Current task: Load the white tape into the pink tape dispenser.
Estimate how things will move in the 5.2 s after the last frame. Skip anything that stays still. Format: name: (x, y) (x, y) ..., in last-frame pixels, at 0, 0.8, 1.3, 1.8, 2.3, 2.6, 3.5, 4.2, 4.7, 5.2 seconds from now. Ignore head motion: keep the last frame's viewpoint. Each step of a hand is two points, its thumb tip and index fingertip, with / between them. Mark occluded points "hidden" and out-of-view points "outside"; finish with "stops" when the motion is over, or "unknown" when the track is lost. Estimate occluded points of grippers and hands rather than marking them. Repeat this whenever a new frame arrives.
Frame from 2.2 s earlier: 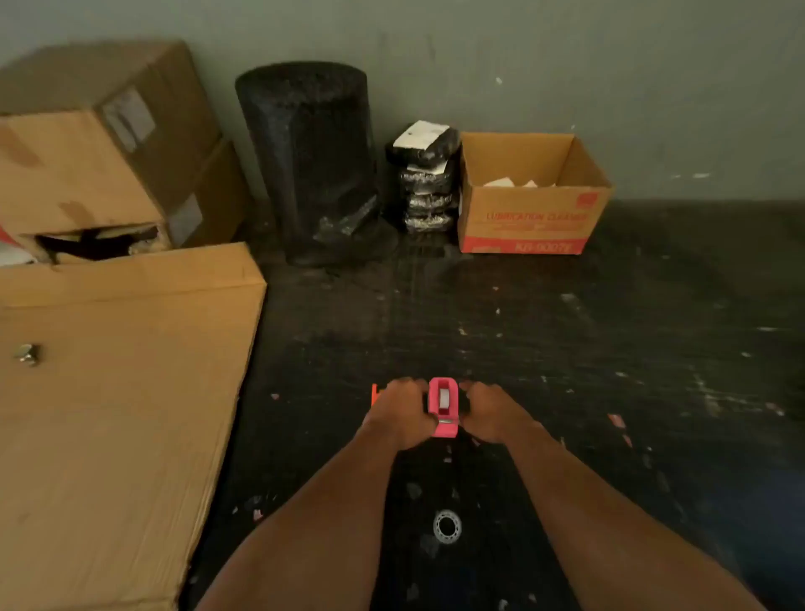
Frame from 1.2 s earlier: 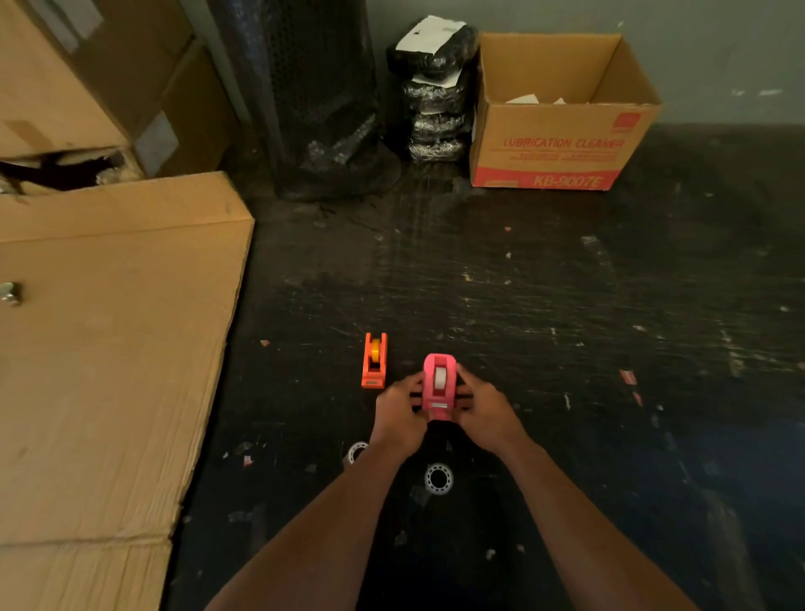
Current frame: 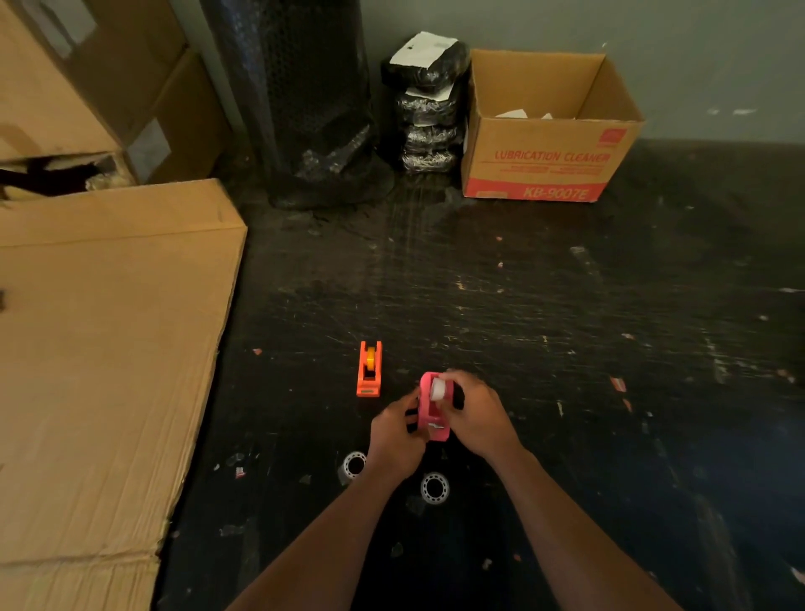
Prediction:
white tape roll: (438, 389) (446, 374) (483, 446) stops
white tape roll: (434, 488) (434, 488) (434, 488) (435, 486) (459, 405) (458, 374) (448, 372) (441, 391) (438, 394) (436, 397)
left hand: (432, 431)/(423, 388) (426, 385)/(428, 365) (432, 390)/(434, 370) (429, 389)/(430, 370) (428, 384)/(431, 364) (433, 380)/(437, 360) (433, 381)/(439, 368) (443, 439)/(425, 388) (428, 432)/(421, 393) (428, 431)/(429, 391)
right hand: (438, 395)/(437, 373) (449, 389)/(442, 370) (482, 456)/(483, 427) (425, 501)/(429, 454) (455, 407)/(450, 392) (456, 378)/(463, 359) (450, 385)/(446, 353) (441, 400)/(437, 371) (442, 402)/(438, 374) (444, 397)/(435, 379)

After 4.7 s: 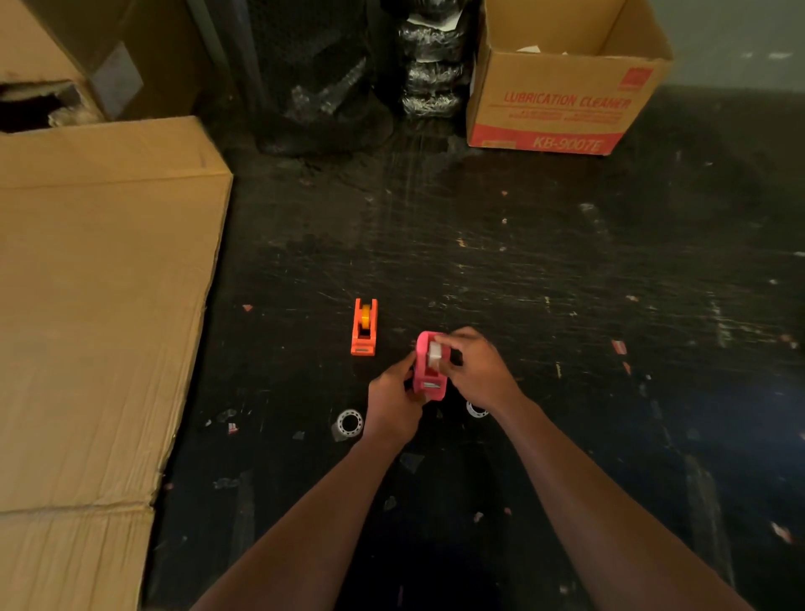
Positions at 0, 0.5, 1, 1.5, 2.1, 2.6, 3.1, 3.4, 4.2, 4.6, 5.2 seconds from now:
left hand: (424, 392)/(418, 353) (424, 390)/(426, 351) (427, 364)/(424, 355) (425, 365)/(426, 365) (426, 382)/(427, 383) (433, 361)/(435, 364) (426, 369)/(431, 375) (426, 371)/(430, 375) (428, 391)/(429, 395) (432, 390)/(429, 400) (429, 397)/(428, 397)

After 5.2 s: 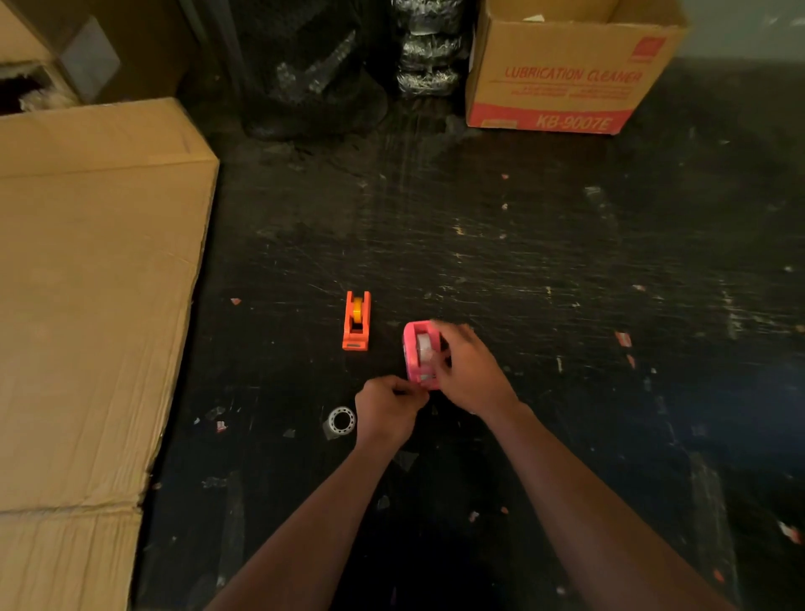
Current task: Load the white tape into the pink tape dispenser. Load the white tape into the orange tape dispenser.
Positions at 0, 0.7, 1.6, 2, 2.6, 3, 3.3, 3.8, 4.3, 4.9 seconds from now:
pink tape dispenser: (421, 355) (427, 322) (429, 301) stops
orange tape dispenser body: (357, 321) (357, 321) (359, 321) (360, 339) (357, 361) (383, 354) (387, 359) (374, 388) (384, 385) (393, 389)
orange dispenser side cover: hidden hidden hidden hidden (299, 392) (303, 350) (295, 351) (264, 425) stops
white tape roll: (424, 346) (428, 314) (431, 293) stops
yellow tape roll: (357, 310) (357, 310) (357, 309) (357, 324) (357, 343) (379, 339) (383, 343) (365, 370) (314, 390) (306, 425)
left hand: (423, 394)/(422, 393) (403, 340)/(412, 308) (340, 325)/(335, 307) (346, 335)/(353, 332) (342, 356)/(344, 336) (335, 349)/(323, 329) (338, 333)/(327, 321) (359, 369)/(364, 348) (327, 396)/(318, 374) (325, 419)/(310, 386)
right hand: (434, 353)/(431, 317) (450, 343)/(445, 297) (371, 333)/(367, 316) (370, 333)/(365, 339) (360, 360)/(365, 340) (381, 348)/(384, 333) (387, 353)/(390, 338) (371, 383)/(373, 361) (384, 378)/(388, 358) (394, 380)/(398, 357)

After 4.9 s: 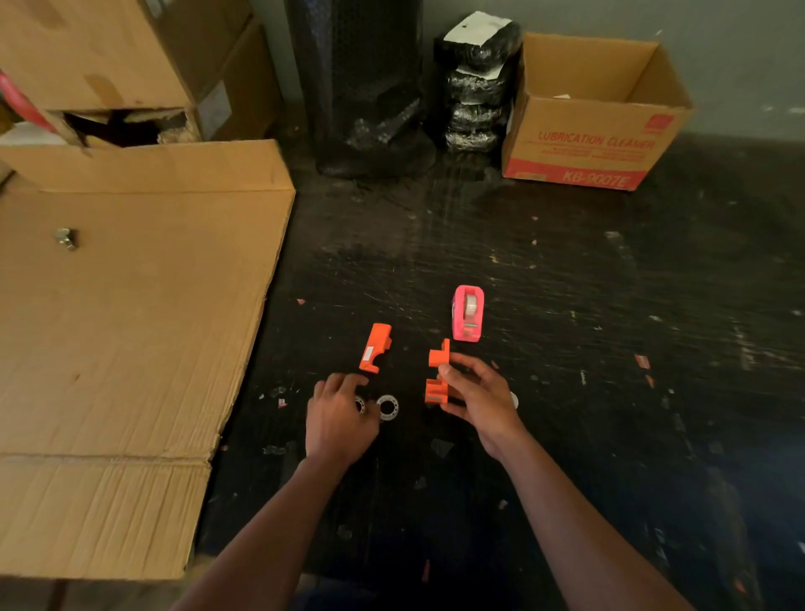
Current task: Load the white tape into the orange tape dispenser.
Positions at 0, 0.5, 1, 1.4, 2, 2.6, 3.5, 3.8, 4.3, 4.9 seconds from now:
orange tape dispenser body: (439, 374) (446, 371) (448, 356) (448, 345) (436, 347) (443, 342) (432, 346) (432, 348) (435, 352) (441, 339)
orange dispenser side cover: (375, 348) (375, 348) (375, 348) (375, 348) (375, 348) (375, 348) (375, 348) (375, 348) (381, 320) (421, 307)
white tape roll: (386, 407) (405, 381) (411, 341) (404, 335) (415, 336) (422, 333) (427, 330) (430, 335) (433, 340) (439, 323)
left hand: (376, 400)/(364, 371) (409, 376)/(408, 369) (402, 330)/(411, 340) (395, 311)/(412, 328) (410, 293)/(417, 333) (422, 313)/(431, 310) (424, 326)/(428, 312) (409, 315)/(407, 310) (387, 340)/(371, 326) (418, 324)/(417, 303)
right hand: (442, 364)/(445, 348) (448, 362)/(450, 349) (453, 346)/(454, 332) (452, 337)/(453, 318) (437, 340)/(438, 320) (443, 338)/(446, 316) (441, 340)/(437, 308) (441, 342)/(440, 315) (443, 348)/(441, 324) (451, 331)/(449, 308)

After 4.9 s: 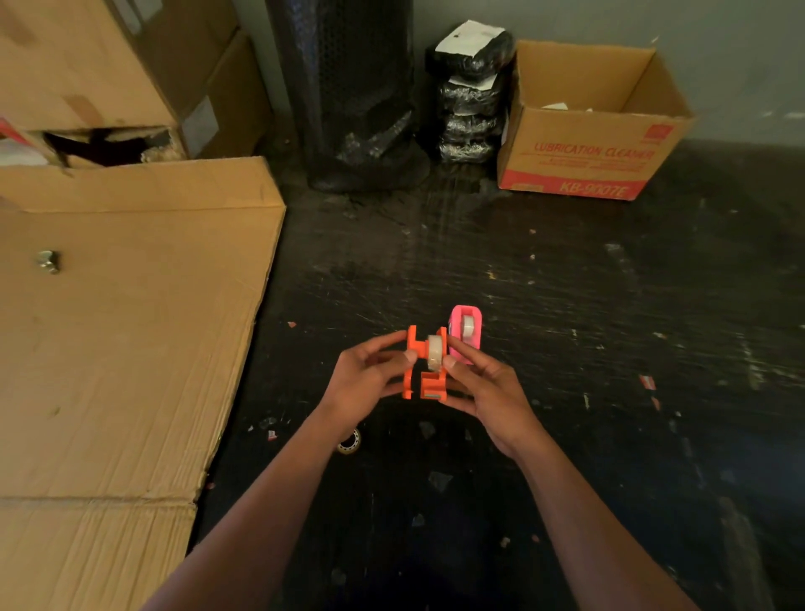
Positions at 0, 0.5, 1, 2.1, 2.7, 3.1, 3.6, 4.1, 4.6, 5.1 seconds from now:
orange dispenser side cover: (411, 359) (426, 358) (425, 356) (427, 350) (424, 348) (421, 355) (422, 352) (418, 354) (422, 350) (421, 348)
left hand: (412, 356)/(411, 332) (421, 356)/(420, 327) (419, 363)/(423, 334) (414, 377)/(423, 340) (410, 379)/(417, 341) (422, 400)/(425, 352) (413, 377)/(417, 343) (413, 360)/(419, 340) (420, 356)/(425, 337) (403, 388)/(414, 351)

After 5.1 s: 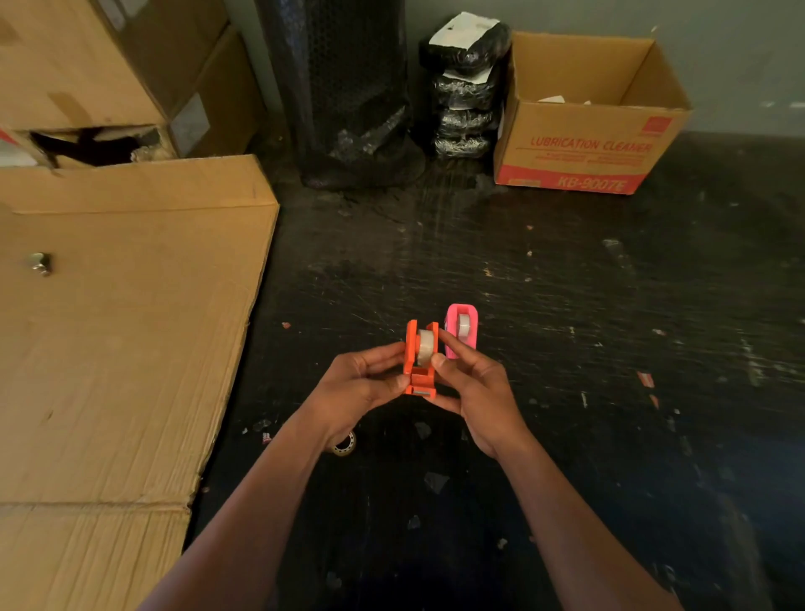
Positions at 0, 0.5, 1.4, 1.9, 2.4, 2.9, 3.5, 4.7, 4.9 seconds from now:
orange tape dispenser body: (423, 362) (420, 366) (403, 389) stops
white tape roll: (425, 348) (422, 351) (405, 379) stops
left hand: (397, 390)/(408, 352) (400, 391)/(409, 352) (388, 386)/(401, 366) (403, 381)/(406, 371) (407, 375)/(408, 371) (402, 372)/(403, 367) (400, 397)/(393, 389) (383, 419)/(382, 394) (374, 391)/(382, 367)
right hand: (434, 362)/(434, 328) (433, 367)/(433, 334) (416, 401)/(423, 355) (417, 394)/(418, 350) (417, 392)/(419, 353) (416, 392)/(419, 352) (412, 394)/(418, 351) (414, 392)/(421, 345) (418, 391)/(420, 358)

